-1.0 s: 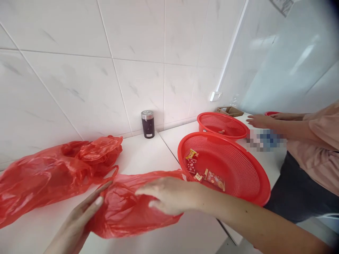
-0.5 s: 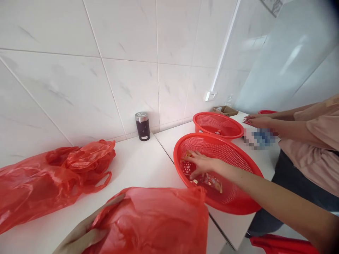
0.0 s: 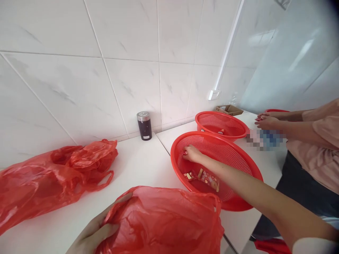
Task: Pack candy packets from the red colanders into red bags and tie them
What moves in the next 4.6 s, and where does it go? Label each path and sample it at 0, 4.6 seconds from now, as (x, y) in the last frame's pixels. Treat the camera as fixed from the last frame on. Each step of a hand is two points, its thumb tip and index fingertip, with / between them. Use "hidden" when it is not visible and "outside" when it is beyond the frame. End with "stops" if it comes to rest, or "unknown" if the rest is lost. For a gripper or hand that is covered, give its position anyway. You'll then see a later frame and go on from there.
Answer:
small red plastic bag: (162, 222) (119, 231)
left hand: (117, 215)/(126, 195) (69, 225)/(66, 244)
right hand: (181, 155)/(182, 151) (151, 198)/(153, 211)

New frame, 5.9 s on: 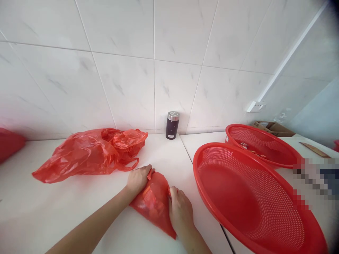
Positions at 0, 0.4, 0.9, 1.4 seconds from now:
small red plastic bag: (154, 201) (152, 206) (147, 221) outside
left hand: (153, 175)/(150, 173) (146, 177)/(143, 176) (131, 182)/(135, 175) (82, 241)/outside
right hand: (174, 198)/(169, 198) (177, 204)/(171, 206) (173, 214)/(177, 219) (165, 211)/(169, 204)

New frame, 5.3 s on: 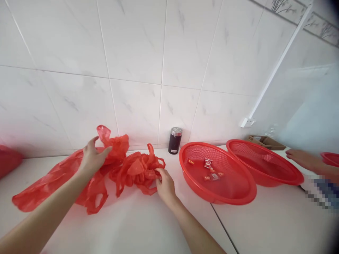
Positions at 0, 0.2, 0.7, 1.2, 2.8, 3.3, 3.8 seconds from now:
small red plastic bag: (148, 176) (152, 172) (182, 188) (169, 199) (210, 245) (196, 235) (178, 232)
crumpled bunch of red plastic bags: (132, 171) (139, 168) (136, 155) (151, 163) stops
large red plastic bag: (61, 180) (91, 172) stops
left hand: (112, 143)/(99, 137) (144, 169)/(146, 155) (133, 163)/(139, 152) (155, 180)/(158, 185) (192, 243)/(198, 208) (180, 215)/(176, 201) unknown
right hand: (160, 180)/(154, 171) (162, 178)/(158, 167) (199, 192)/(203, 178) (177, 218)/(187, 187) (216, 202)/(214, 197) (219, 219)/(212, 206) outside

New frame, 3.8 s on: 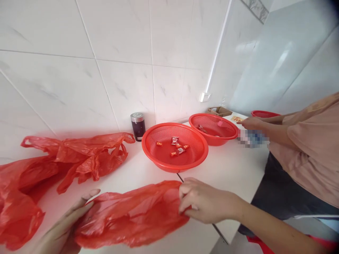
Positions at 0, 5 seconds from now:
small red plastic bag: (135, 214) (160, 207)
small dark red candy packet: (181, 150) (169, 162)
right hand: (185, 211)/(181, 219) (165, 163)/(166, 162)

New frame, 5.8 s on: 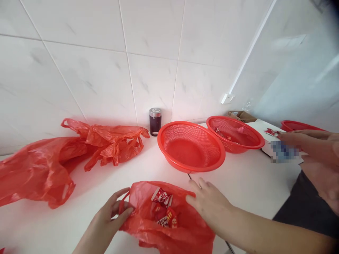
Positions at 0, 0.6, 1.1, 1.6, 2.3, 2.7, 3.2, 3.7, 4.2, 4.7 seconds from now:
small red plastic bag: (167, 220) (143, 198) (137, 225) (131, 203) (134, 194) (135, 213) (140, 190) (145, 186) (148, 184) (141, 189)
left hand: (133, 203)/(131, 190) (78, 168)/(83, 171) (93, 130)/(107, 144) (155, 157)/(158, 155) (128, 176)/(138, 177) (135, 171)/(145, 162) (112, 175)/(117, 181) (134, 166)/(138, 169) (135, 171)/(141, 168) (113, 182)/(114, 193)
right hand: (204, 217)/(191, 204) (216, 154)/(211, 148) (199, 141)/(198, 133) (119, 141)/(130, 124) (144, 156)/(135, 151) (148, 163)/(145, 167) (178, 165)/(174, 165) (158, 178)/(157, 175) (161, 180)/(163, 181) (168, 166)/(177, 173)

